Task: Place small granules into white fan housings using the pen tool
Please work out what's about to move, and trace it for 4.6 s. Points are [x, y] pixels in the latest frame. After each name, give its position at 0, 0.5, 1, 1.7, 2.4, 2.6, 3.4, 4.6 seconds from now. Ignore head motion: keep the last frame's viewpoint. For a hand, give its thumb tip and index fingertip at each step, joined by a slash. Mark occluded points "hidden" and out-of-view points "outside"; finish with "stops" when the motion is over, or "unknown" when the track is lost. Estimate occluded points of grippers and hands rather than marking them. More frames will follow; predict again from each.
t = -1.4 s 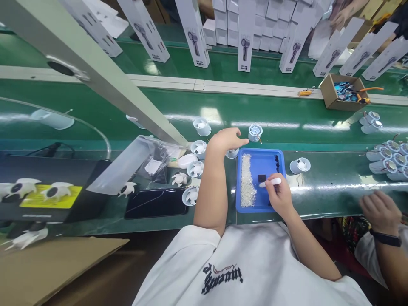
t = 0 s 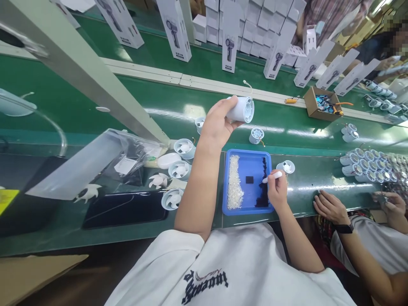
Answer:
white pen tool: [273, 176] [271, 176] [268, 173] [294, 157] [271, 177] [275, 174] [265, 179] [258, 179]
white fan housing: [241, 109] [248, 113] [250, 117] [274, 126] [301, 156] [316, 149] [214, 126] [239, 129]
white fan housing: [200, 126] [200, 126] [200, 126] [200, 126] [200, 126] [200, 126] [200, 126] [223, 108]
left hand: [235, 91]/[235, 101] [241, 98]/[242, 106] [245, 98]/[245, 109] [270, 114]/[267, 119] [281, 123]/[261, 152] [291, 132]/[277, 147] [224, 136]/[229, 124] [217, 91]/[216, 104]
right hand: [271, 175]/[269, 176] [267, 175]/[267, 177] [264, 174]/[264, 176] [293, 161]/[297, 156] [270, 180]/[257, 180] [276, 178]/[258, 177] [262, 177]/[262, 177] [256, 178]/[255, 177]

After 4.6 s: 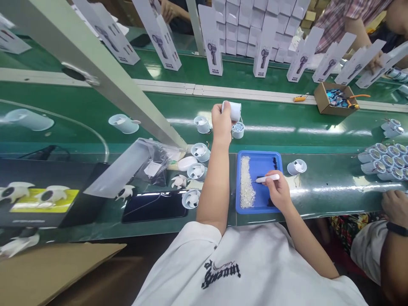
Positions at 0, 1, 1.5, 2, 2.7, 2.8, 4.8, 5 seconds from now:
white pen tool: [268, 178] [284, 176] [284, 175] [280, 172] stops
white fan housing: [232, 111] [244, 108] [249, 108] [254, 111] [253, 110] [253, 110] [259, 113] [259, 114]
left hand: [227, 96]/[226, 108] [238, 91]/[235, 102] [243, 91]/[239, 102] [250, 94]/[244, 104] [252, 93]/[244, 105] [252, 94]/[244, 105] [259, 103]/[250, 108] [259, 104]/[250, 109]
right hand: [267, 177]/[265, 177] [282, 173]/[282, 176] [282, 173]/[282, 174] [277, 169]/[278, 172] [277, 169]/[277, 171] [274, 171]/[275, 174] stops

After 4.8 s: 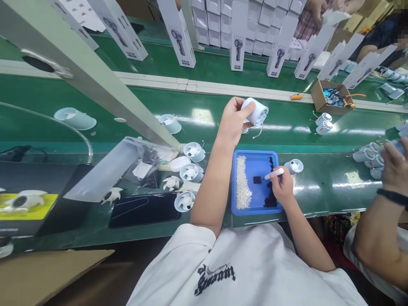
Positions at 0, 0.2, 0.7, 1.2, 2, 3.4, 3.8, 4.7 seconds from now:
white pen tool: [275, 173] [274, 173] [285, 168] [302, 156] [286, 188] [269, 183] [265, 183] [281, 175]
white fan housing: [256, 112] [255, 113] [262, 115] [282, 121] [296, 160] hidden [268, 132] [268, 132]
white fan housing: [245, 129] [245, 129] [245, 129] [245, 129] [245, 129] [272, 124] [292, 89] [261, 108]
left hand: [256, 101]/[246, 107] [255, 103]/[247, 107] [262, 103]/[257, 107] [290, 113]/[281, 115] [296, 121]/[283, 159] [272, 130]/[272, 127] [293, 89]/[284, 91] [264, 97]/[251, 103]
right hand: [272, 172]/[273, 172] [269, 172]/[271, 174] [285, 172]/[287, 167] [302, 162]/[302, 155] [288, 186]/[269, 191] [265, 182]/[265, 182] [260, 183]/[262, 184] [276, 176]/[276, 175]

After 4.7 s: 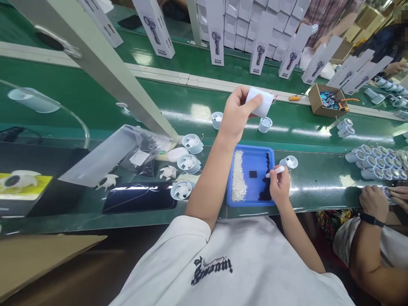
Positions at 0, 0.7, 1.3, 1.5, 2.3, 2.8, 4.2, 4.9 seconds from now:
white pen tool: [275, 171] [288, 159] [306, 154] [310, 156] [277, 165] [274, 152] [261, 176] [262, 179]
white fan housing: [259, 102] [271, 113] [281, 121] [284, 123] [288, 144] [278, 127] [245, 120] [245, 120]
white fan housing: [217, 120] [217, 120] [217, 120] [217, 120] [217, 120] [217, 120] [275, 100] [258, 86]
left hand: [262, 92]/[250, 98] [272, 97]/[268, 103] [290, 109]/[271, 117] [294, 112]/[274, 119] [296, 112]/[265, 141] [289, 119]/[269, 120] [268, 95]/[264, 102] [242, 76]/[243, 85]
right hand: [271, 171]/[271, 171] [284, 160]/[285, 155] [304, 157]/[310, 156] [306, 158]/[312, 157] [278, 172]/[260, 165] [275, 158]/[263, 156] [256, 177]/[257, 178] [258, 176]/[260, 179]

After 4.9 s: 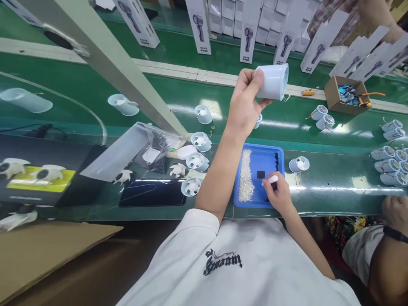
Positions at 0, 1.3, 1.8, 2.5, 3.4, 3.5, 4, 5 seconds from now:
white pen tool: [271, 180] [277, 169] [335, 163] [342, 169] [362, 195] [364, 197] [369, 217] [337, 200]
white fan housing: [272, 82] [285, 95] [311, 122] [315, 127] [310, 129] [310, 129] [300, 133] [287, 142]
white fan housing: [203, 114] [203, 114] [203, 114] [203, 114] [203, 114] [203, 114] [203, 114] [262, 123]
left hand: [254, 70]/[255, 81] [275, 77]/[278, 84] [311, 111]/[306, 115] [313, 111]/[304, 119] [300, 111]/[307, 119] [300, 112]/[306, 119] [297, 139]/[295, 137] [262, 126]/[262, 115]
right hand: [266, 177]/[269, 180] [275, 169]/[274, 167] [330, 166]/[337, 162] [341, 173]/[343, 170] [365, 198]/[369, 195] [367, 200]/[370, 197] [372, 221]/[373, 220] [342, 201]/[342, 200]

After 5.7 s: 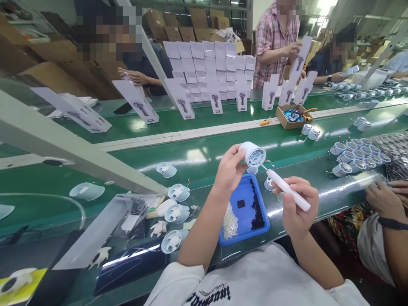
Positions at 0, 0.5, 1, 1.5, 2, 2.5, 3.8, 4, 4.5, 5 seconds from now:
white pen tool: [288, 190] [284, 185] [287, 186] [254, 191] [250, 172] [246, 199] [259, 194] [258, 194] [256, 195] [242, 187]
white fan housing: [253, 155] [252, 155] [257, 155] [244, 168] [236, 151] [221, 161] stops
white fan housing: [166, 169] [166, 169] [166, 169] [166, 169] [166, 169] [166, 169] [171, 158] [169, 157] [174, 153] [165, 161]
left hand: [247, 147]/[248, 148] [256, 152]/[252, 149] [257, 152]/[253, 150] [237, 150]/[233, 170] [242, 147]/[231, 149] [225, 152]/[219, 145] [203, 139]/[201, 136] [202, 134]/[201, 134] [204, 130]/[209, 131] [207, 130]/[212, 132]
right hand: [286, 195]/[290, 190] [282, 188]/[286, 184] [285, 189]/[289, 184] [253, 193]/[250, 196] [249, 179]/[246, 175] [241, 197]/[244, 197] [254, 193]/[258, 195] [252, 194]/[256, 197] [249, 195]/[254, 197] [236, 184]/[244, 186]

